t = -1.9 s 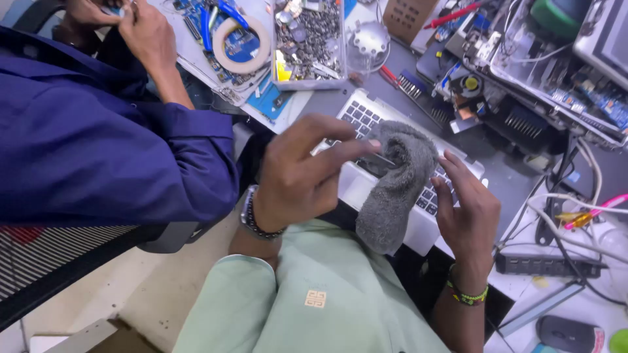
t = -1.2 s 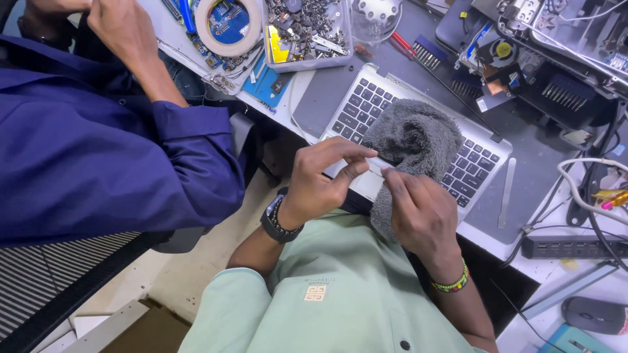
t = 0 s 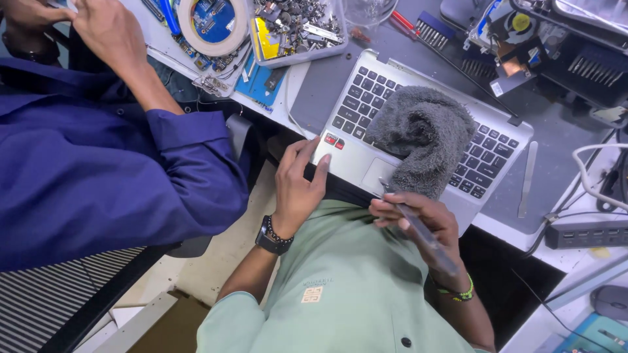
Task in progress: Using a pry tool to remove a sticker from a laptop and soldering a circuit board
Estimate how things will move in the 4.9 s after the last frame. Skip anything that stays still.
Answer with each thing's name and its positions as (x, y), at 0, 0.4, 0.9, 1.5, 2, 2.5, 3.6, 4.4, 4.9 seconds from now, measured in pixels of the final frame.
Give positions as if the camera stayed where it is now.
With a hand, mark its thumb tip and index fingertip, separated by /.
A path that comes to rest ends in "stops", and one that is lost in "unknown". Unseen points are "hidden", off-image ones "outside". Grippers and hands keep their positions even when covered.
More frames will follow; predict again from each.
metal pry tool: (422, 230) (390, 206) (364, 201) (358, 192) (360, 197) (360, 187) (362, 196) stops
silver laptop base with keyboard: (424, 142) (437, 147) (442, 138) (439, 134) (437, 130) stops
left hand: (327, 156)/(317, 138) (332, 153)/(330, 147) (338, 138)/(358, 132) (347, 132)/(362, 120) (354, 118)/(360, 112) (355, 114)/(359, 110) stops
right hand: (399, 222)/(386, 195) (371, 199)/(363, 182) (347, 184)/(353, 173) (348, 171)/(352, 163) (347, 177)/(352, 170) (349, 167)/(353, 158) (346, 171)/(351, 168) stops

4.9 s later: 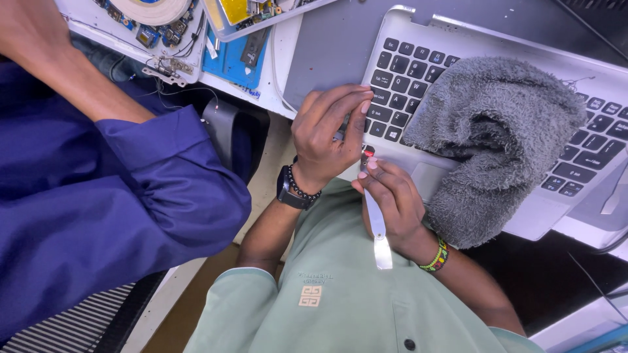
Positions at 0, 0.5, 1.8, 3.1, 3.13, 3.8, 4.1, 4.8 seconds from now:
metal pry tool: (375, 214) (370, 211) (386, 215) (380, 216) (380, 216) (366, 222) (363, 212) (393, 147)
silver laptop base with keyboard: (492, 126) (489, 124) (489, 125) (478, 125) (478, 125) (475, 123) (473, 123) (489, 132)
left hand: (367, 101)/(371, 95) (367, 102)/(372, 96) (367, 102)/(371, 97) (342, 156)/(368, 105) (342, 156)/(368, 105) (312, 153)/(366, 111) (327, 139)/(340, 131) (337, 156)/(342, 148)
right hand: (355, 174)/(362, 170) (354, 168)/(360, 165) (363, 178)/(364, 179) (359, 183)/(356, 179) (360, 183)/(355, 179) (351, 185)/(348, 177) (347, 179)/(349, 174) (393, 155)/(384, 167)

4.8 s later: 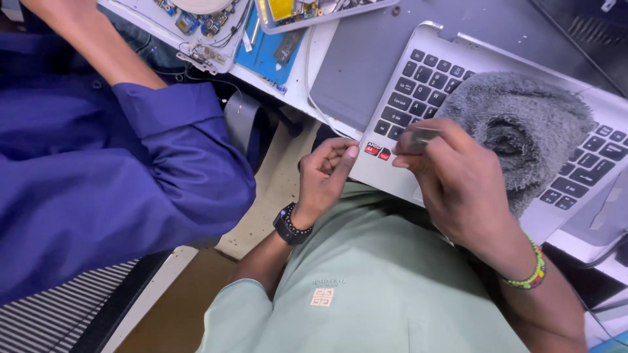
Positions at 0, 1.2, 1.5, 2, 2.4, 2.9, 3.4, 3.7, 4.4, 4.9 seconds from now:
metal pry tool: (416, 140) (323, 137) (326, 137) (320, 134) (330, 135) (325, 159) (320, 157) (322, 138) (317, 194) (333, 230)
left hand: (354, 152)/(357, 145) (347, 164)/(338, 167) (347, 163)/(343, 163) (346, 162)/(344, 159) (344, 162)/(343, 156) (344, 159)/(338, 162) (346, 161)/(339, 167) (343, 161)/(340, 164) (340, 162)/(335, 161) (344, 166)/(351, 146)
right hand: (414, 148)/(406, 158) (340, 147)/(355, 142) (342, 146)/(355, 144) (338, 149)/(351, 139) (341, 155)/(352, 143) (341, 161)/(336, 159) (338, 160)/(342, 157) (346, 159)/(349, 148) (356, 183)/(342, 183) (347, 202)/(342, 188)

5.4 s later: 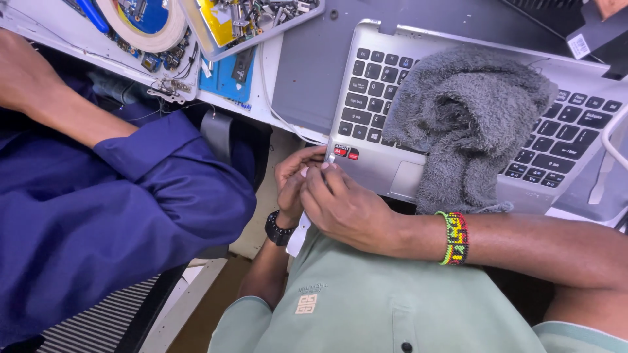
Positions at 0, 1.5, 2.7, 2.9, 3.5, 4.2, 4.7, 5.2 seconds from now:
metal pry tool: (304, 224) (313, 233) (315, 239) (314, 239) (385, 216) (354, 218) (362, 218) (346, 222)
silver laptop base with keyboard: (465, 122) (455, 118) (455, 117) (448, 119) (444, 119) (433, 113) (433, 112) (427, 110)
left hand: (304, 174)/(326, 148) (323, 159)/(325, 144) (326, 158)/(325, 151) (323, 158)/(322, 147) (325, 149)/(322, 131) (320, 148)/(321, 135) (327, 155)/(318, 130) (326, 155)/(321, 136)
right hand: (315, 193)/(303, 177) (312, 201)/(307, 188) (312, 209)/(310, 192) (309, 215)/(305, 201) (352, 181)/(363, 198) (333, 181)/(341, 189) (339, 180)/(351, 199) (331, 183)/(341, 195)

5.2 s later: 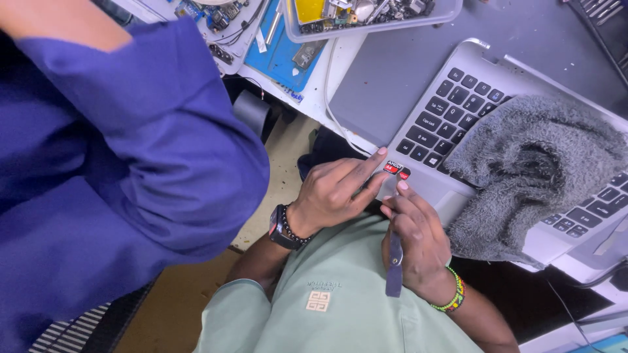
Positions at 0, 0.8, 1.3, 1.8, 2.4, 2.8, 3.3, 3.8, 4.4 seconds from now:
metal pry tool: (395, 250) (415, 236) (400, 237) (379, 234) (372, 234) (372, 235) (372, 236) (375, 235) (361, 224)
left hand: (380, 173)/(386, 154) (379, 169)/(384, 149) (380, 175)/(380, 151) (383, 195)/(376, 171) (378, 195)/(379, 178) (376, 197)/(377, 178) (379, 198)/(376, 175) (380, 197)/(374, 175) (379, 195)/(369, 174)
right hand: (384, 205)/(391, 219) (391, 198)/(406, 229) (377, 204)/(395, 216) (368, 200)/(375, 211) (375, 210)/(374, 210) (376, 211)/(374, 209) (374, 209)/(374, 209) (379, 211)/(377, 207) (383, 197)/(370, 186)

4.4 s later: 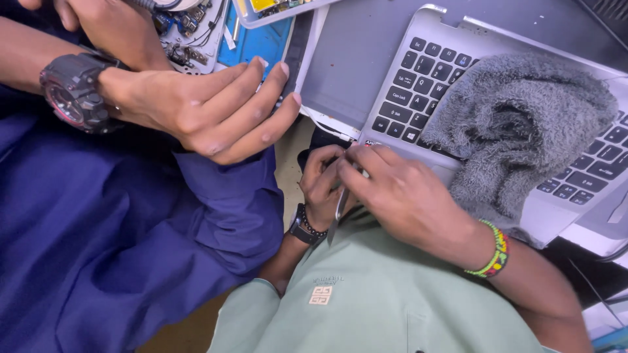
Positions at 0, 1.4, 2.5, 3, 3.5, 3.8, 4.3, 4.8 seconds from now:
metal pry tool: (341, 204) (332, 128) (360, 114) (357, 118) (358, 118) (358, 118) (420, 118) (442, 164)
silver laptop base with keyboard: (500, 127) (500, 136) (507, 130) (507, 130) (507, 131) (506, 132) (502, 137) (492, 144)
left hand: (358, 174)/(350, 156) (356, 151)/(353, 152) (363, 150)/(359, 141) (366, 148)/(358, 148) stops
right hand: (361, 175)/(347, 165) (350, 134)/(357, 134) (357, 140)/(371, 131) (359, 140)/(374, 133) (363, 140)/(376, 133) (363, 140)/(375, 134) (380, 127)/(399, 143) (382, 157)/(407, 155)

